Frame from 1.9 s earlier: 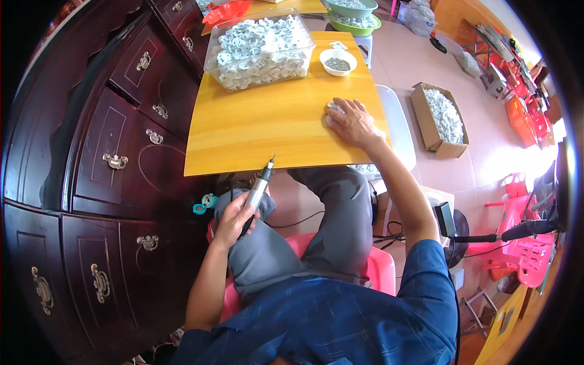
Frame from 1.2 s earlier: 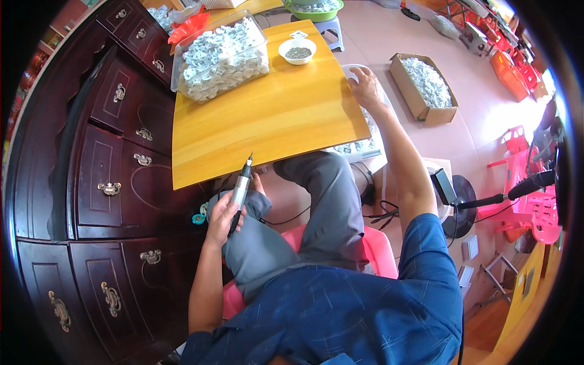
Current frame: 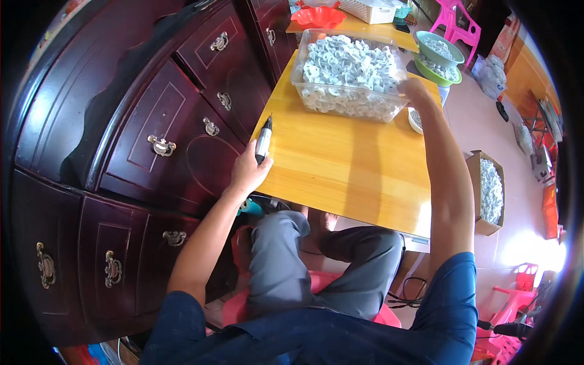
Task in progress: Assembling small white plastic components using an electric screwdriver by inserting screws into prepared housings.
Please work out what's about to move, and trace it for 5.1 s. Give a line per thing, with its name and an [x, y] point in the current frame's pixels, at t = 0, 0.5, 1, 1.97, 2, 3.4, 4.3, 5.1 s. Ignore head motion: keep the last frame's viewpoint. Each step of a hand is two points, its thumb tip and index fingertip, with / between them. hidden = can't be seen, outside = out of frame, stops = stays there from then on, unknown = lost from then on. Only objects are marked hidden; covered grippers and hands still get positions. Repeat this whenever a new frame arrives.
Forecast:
silver and black electric screwdriver: [263, 144] [269, 143] [271, 139] [275, 129] stops
clear plastic bin of white parts: [350, 76] [352, 72] [357, 69] [359, 64] stops
left hand: [270, 159]/[257, 142] [275, 122]/[266, 122] [306, 65]/[295, 56] [296, 68]/[294, 63] [297, 68]/[294, 63] [359, 117]/[370, 101] [349, 138]/[360, 115] [347, 111]/[350, 95]
right hand: [394, 85]/[395, 86] [400, 92]/[401, 91] [407, 105]/[408, 101] [405, 96]/[406, 96] [405, 96]/[407, 95] [405, 93]/[407, 89] [406, 94]/[407, 92] [405, 100]/[405, 94]

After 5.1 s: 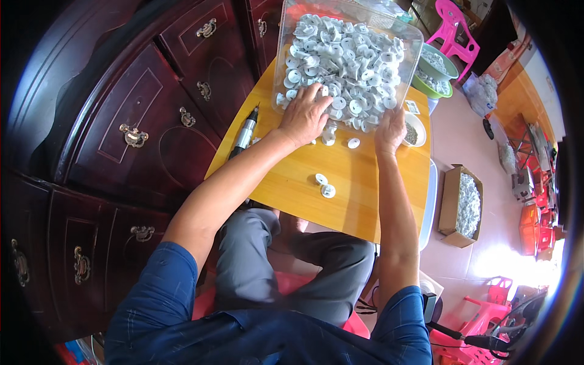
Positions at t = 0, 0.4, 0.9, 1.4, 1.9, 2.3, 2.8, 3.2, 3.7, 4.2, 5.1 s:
clear plastic bin of white parts: [347, 66] [346, 66] [346, 66] [344, 80] [340, 79] [342, 78] stops
left hand: [326, 114]/[332, 99] [314, 114]/[314, 83] [305, 115]/[313, 86] [304, 126]/[323, 112] [289, 94]/[273, 62] [280, 89]/[274, 76] [279, 93]/[274, 83] [291, 80]/[274, 68] [291, 80]/[275, 69] [291, 80]/[278, 69] [291, 86]/[280, 80]
right hand: [389, 109]/[390, 102] [389, 111]/[390, 101] [389, 112]/[392, 99] [389, 107]/[392, 96] [388, 109]/[391, 96] [388, 111]/[391, 102] [385, 117]/[390, 110] [386, 115]/[390, 109] [384, 116]/[390, 106] [379, 113]/[389, 110] [380, 122]/[391, 107]

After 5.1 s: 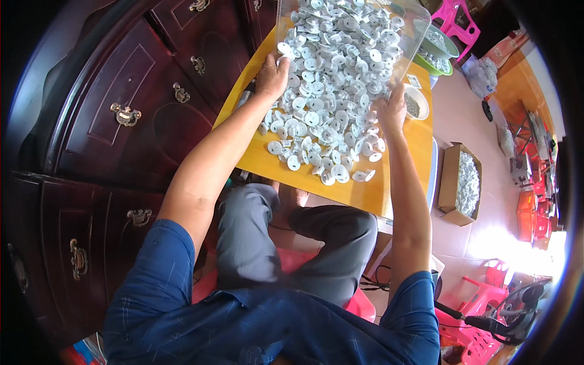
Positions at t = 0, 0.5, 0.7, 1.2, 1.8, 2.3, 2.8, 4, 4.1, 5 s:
silver and black electric screwdriver: [245, 99] [245, 99] [245, 99] [245, 99] [245, 99] [245, 99] [245, 99] [245, 99] [241, 106] [219, 160]
left hand: [289, 58]/[277, 53] [294, 73]/[275, 65] [291, 80]/[273, 67] [275, 141]/[281, 123] [257, 226]/[260, 211] [247, 235]/[250, 223] [246, 246]/[250, 230] [243, 153]/[237, 130] [238, 125]/[223, 100] [221, 156]/[225, 156]
right hand: [381, 95]/[393, 80] [382, 112]/[397, 92] [387, 116]/[404, 95] [385, 169]/[379, 163] [316, 172]/[318, 160] [328, 215]/[332, 210] [323, 229]/[327, 227] [291, 209]/[295, 206] [293, 214]/[296, 211] [382, 154]/[385, 147]

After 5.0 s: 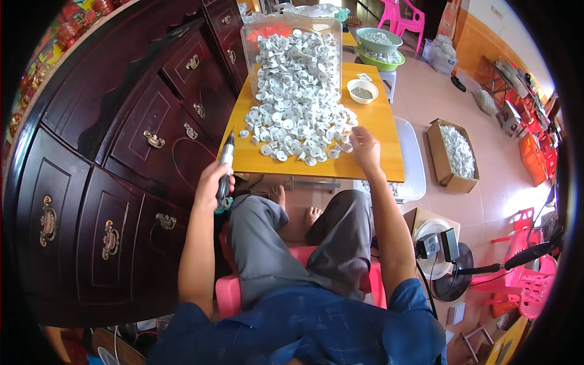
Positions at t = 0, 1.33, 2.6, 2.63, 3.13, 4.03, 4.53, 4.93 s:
silver and black electric screwdriver: [225, 164] [266, 215] [270, 219] [271, 218] [270, 219] [273, 215] [279, 218] [293, 212]
small white bowl of screws: [362, 91] [364, 110] [365, 116] stops
left hand: [227, 163]/[230, 165] [268, 229]/[276, 216] [271, 231]/[279, 219] [273, 231]/[280, 219] [272, 232]/[280, 218] [260, 223]/[284, 212] [272, 231]/[286, 213] [288, 221]/[301, 203]
right hand: [351, 138]/[352, 132] [376, 122]/[371, 122] [376, 127]/[372, 126] [375, 124]/[373, 124] [371, 122]/[371, 119] [346, 133]/[345, 131] [315, 174]/[313, 173] [334, 170]/[331, 170]

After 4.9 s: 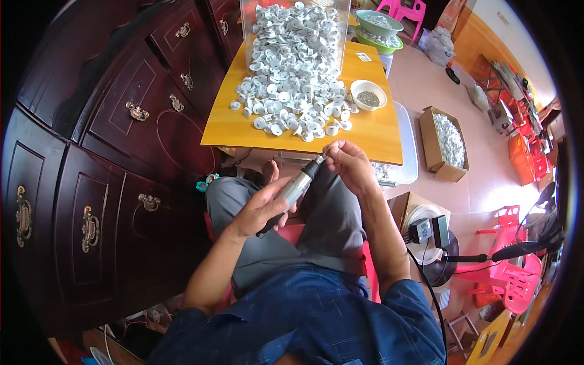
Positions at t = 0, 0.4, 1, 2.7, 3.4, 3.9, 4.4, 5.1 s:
silver and black electric screwdriver: [293, 191] [292, 192] [298, 195] [298, 193] [294, 186] [290, 185] [288, 184] [284, 183]
left hand: [288, 200]/[300, 180] [291, 199]/[299, 181] [296, 205]/[303, 187] [292, 199]/[302, 186] [291, 196]/[297, 180] [288, 194]/[294, 178] [286, 192]/[292, 177] [283, 190]/[289, 174]
right hand: [334, 146]/[332, 147] [338, 145]/[337, 144] [337, 149]/[336, 148] [336, 152]/[333, 147] [347, 128]/[348, 120] [352, 139]/[350, 136] [362, 122]/[364, 114] [365, 100]/[368, 98]

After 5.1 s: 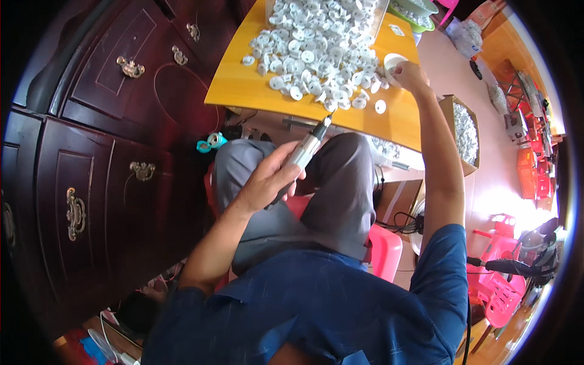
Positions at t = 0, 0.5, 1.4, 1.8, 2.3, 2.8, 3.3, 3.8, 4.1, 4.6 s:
silver and black electric screwdriver: [300, 157] [295, 151] [313, 165] stops
round white plastic housing: [380, 107] [380, 107] [380, 107] [380, 107] [380, 107] [380, 107] [380, 107] [375, 115] [359, 125] [355, 126]
left hand: [300, 166]/[306, 147] [292, 159]/[300, 139] [309, 177]/[315, 155] stops
right hand: [393, 75]/[396, 73] [399, 62]/[401, 60] [358, 120]/[357, 118] [359, 121]/[359, 119] [360, 123]/[359, 119] [357, 124]/[354, 114] [382, 107]/[392, 98] [371, 117]/[376, 108] [356, 125]/[357, 118] [353, 127]/[353, 117]

